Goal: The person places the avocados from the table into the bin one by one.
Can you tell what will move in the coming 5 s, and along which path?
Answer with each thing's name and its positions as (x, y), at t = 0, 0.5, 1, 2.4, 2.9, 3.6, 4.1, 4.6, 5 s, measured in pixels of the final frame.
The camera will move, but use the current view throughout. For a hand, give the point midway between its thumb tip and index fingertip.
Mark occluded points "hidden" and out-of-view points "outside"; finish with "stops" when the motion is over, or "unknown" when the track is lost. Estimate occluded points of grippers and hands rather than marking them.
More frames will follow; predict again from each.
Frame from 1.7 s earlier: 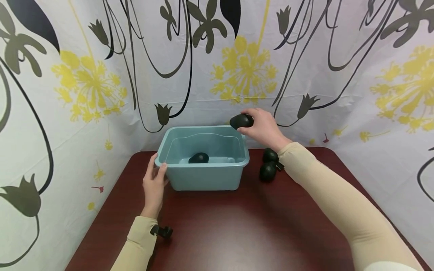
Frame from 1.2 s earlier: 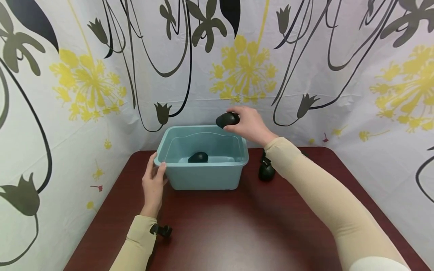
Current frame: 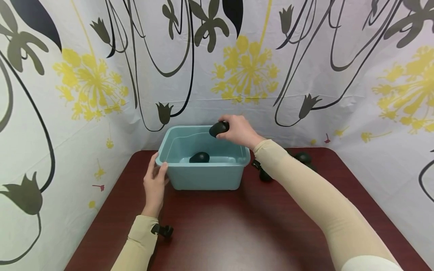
dark green avocado: (220, 129) (227, 160) stops
right hand: (220, 129) (221, 130) (226, 130) (272, 126) (282, 132) (296, 150) (299, 160) (302, 167) (305, 170)

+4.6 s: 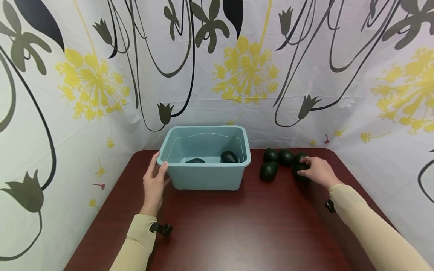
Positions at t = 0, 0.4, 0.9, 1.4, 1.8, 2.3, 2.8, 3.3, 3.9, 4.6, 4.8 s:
dark green avocado: (303, 172) (303, 172) (303, 172) (302, 172) (303, 173) (302, 172) (299, 170) (297, 163) (290, 157) (282, 150) (279, 148)
right hand: (302, 167) (304, 170) (305, 171) (304, 172) (304, 171) (303, 171) (302, 168) (299, 163) (292, 156) (284, 149) (282, 146)

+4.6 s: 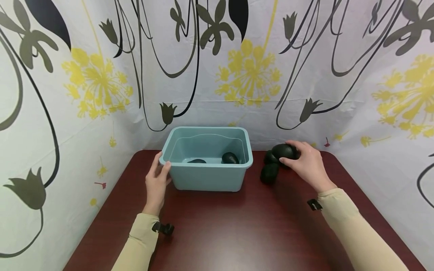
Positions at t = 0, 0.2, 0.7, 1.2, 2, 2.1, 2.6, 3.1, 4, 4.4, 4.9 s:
dark green avocado: (284, 152) (281, 150) (274, 144) (267, 139) (245, 136) (243, 137) (234, 143) (218, 160) stops
right hand: (286, 151) (284, 148) (278, 142) (271, 138) (247, 136) (244, 137) (234, 143) (231, 145) (244, 142) (251, 142) (257, 144)

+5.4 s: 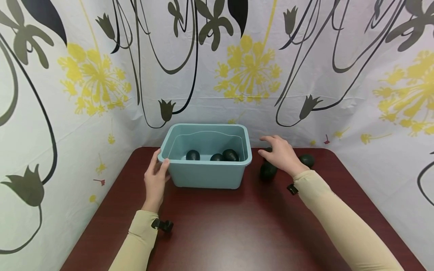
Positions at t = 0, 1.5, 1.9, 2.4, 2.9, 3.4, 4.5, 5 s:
dark green avocado: (268, 171) (268, 170) (269, 172) (270, 172) (270, 172) (271, 170) (273, 164) (273, 161)
right hand: (263, 145) (269, 166) (269, 171) (270, 172) (270, 171) (273, 168) (276, 162) (275, 159)

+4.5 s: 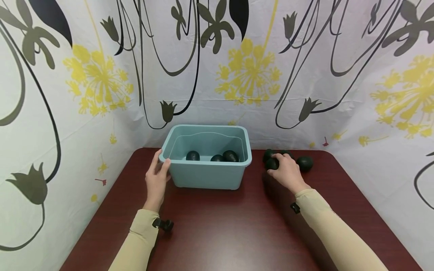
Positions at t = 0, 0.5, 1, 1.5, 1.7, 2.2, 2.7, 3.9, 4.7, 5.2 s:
dark green avocado: (273, 164) (273, 161) (271, 156) (269, 153) (267, 151) (266, 149) (260, 144) (235, 137) (231, 142) (231, 144)
right hand: (275, 163) (274, 160) (273, 154) (270, 150) (269, 149) (268, 146) (262, 142) (236, 136) (231, 142) (231, 143)

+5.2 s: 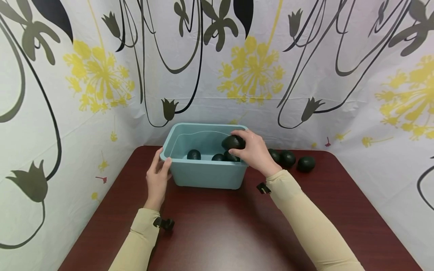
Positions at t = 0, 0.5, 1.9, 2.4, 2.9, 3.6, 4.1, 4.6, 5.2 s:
right hand: (233, 142) (233, 143) (257, 136) (270, 136) (286, 136) (299, 147) (305, 158) (309, 160) (313, 164)

